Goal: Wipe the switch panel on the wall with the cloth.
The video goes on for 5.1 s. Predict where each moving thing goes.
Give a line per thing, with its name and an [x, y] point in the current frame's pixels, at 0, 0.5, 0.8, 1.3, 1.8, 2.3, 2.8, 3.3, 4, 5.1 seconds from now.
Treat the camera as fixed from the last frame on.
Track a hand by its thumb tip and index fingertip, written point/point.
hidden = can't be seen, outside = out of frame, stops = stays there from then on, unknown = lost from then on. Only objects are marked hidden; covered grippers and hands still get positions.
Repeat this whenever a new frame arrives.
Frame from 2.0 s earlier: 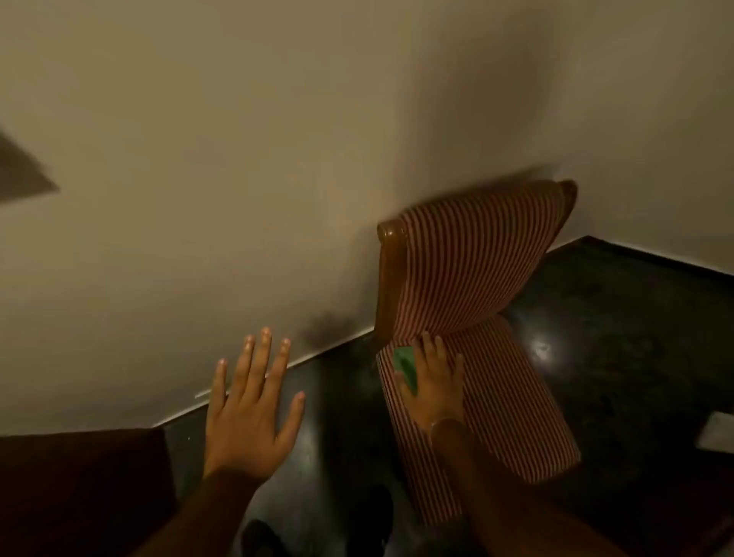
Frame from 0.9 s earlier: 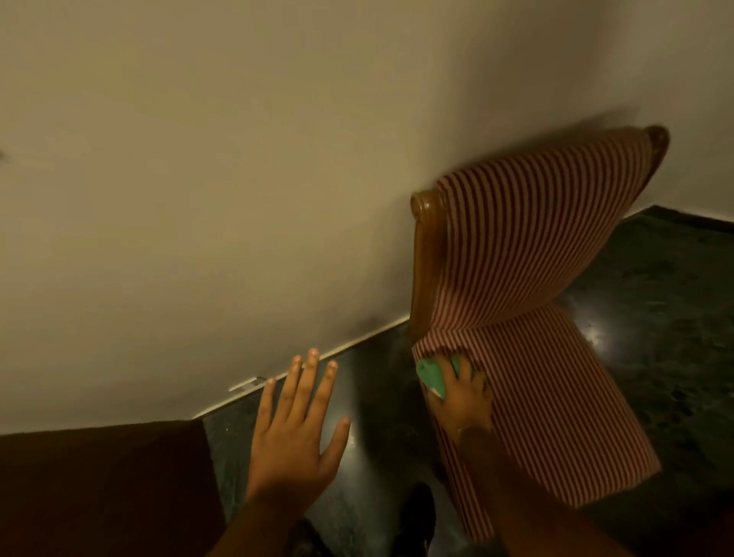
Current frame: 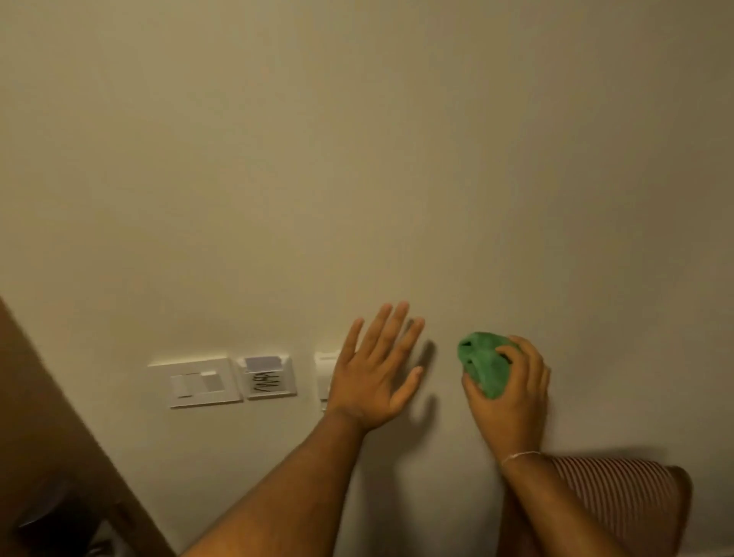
green cloth: [486, 363] [406, 288] [322, 340] [272, 412] [266, 414] [254, 412] [242, 409] [240, 406] [277, 402] [278, 402]
left hand: [411, 362]/[409, 314] [259, 224]/[216, 161] [191, 210]/[139, 147] [198, 219]/[148, 162] [197, 217]/[148, 162] [194, 218]/[145, 165] [189, 214]/[145, 168] [189, 215]/[147, 173] stops
right hand: [469, 374]/[500, 351] [389, 299]/[421, 272] [308, 355]/[333, 328] [249, 438]/[261, 404] [244, 431]/[261, 402] [253, 422]/[253, 395] [237, 422]/[238, 397] [236, 417]/[242, 393] [278, 409]/[282, 388] [278, 407]/[282, 380]

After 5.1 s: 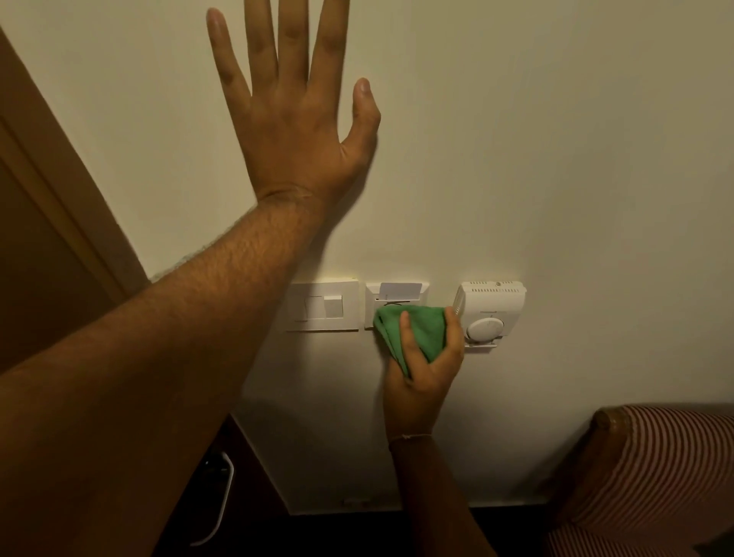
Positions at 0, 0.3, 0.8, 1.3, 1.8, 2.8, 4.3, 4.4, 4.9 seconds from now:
green cloth: [412, 334] [383, 332] [395, 332] [388, 333] [407, 328] [376, 332] [487, 193] [517, 121] [692, 109]
left hand: [346, 70]/outside [345, 71]/outside [347, 69]/outside [347, 75]/[295, 3] [345, 69]/outside [346, 72]/outside [356, 77]/outside [355, 66]/outside [456, 117]/outside
right hand: [404, 339]/[416, 310] [377, 341]/[378, 309] [380, 344]/[398, 307] [376, 349]/[377, 306] [393, 344]/[406, 301] [364, 350]/[364, 308] [457, 232]/[486, 135] [484, 172]/[531, 32] [642, 174]/[723, 12]

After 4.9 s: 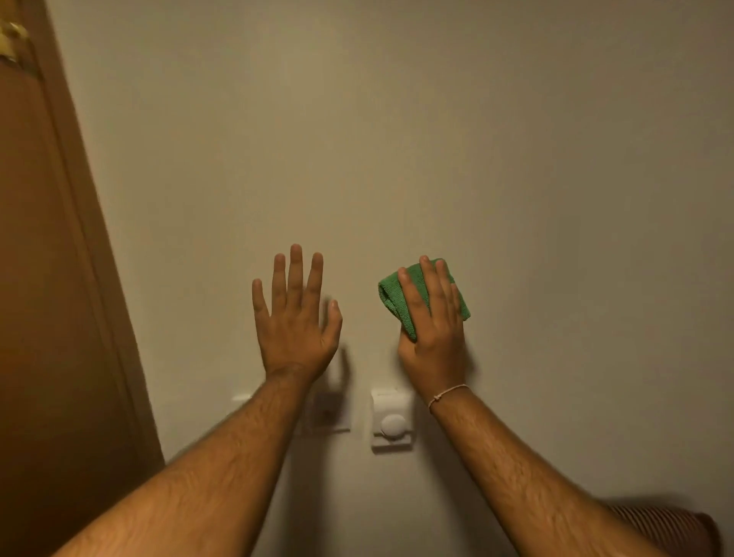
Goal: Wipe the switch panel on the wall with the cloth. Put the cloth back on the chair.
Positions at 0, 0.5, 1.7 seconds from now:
green cloth: [421, 295] [587, 539] outside
left hand: [328, 300]/[307, 251] [470, 499]/[453, 446] outside
right hand: [420, 320]/[409, 267] outside/[567, 508] outside

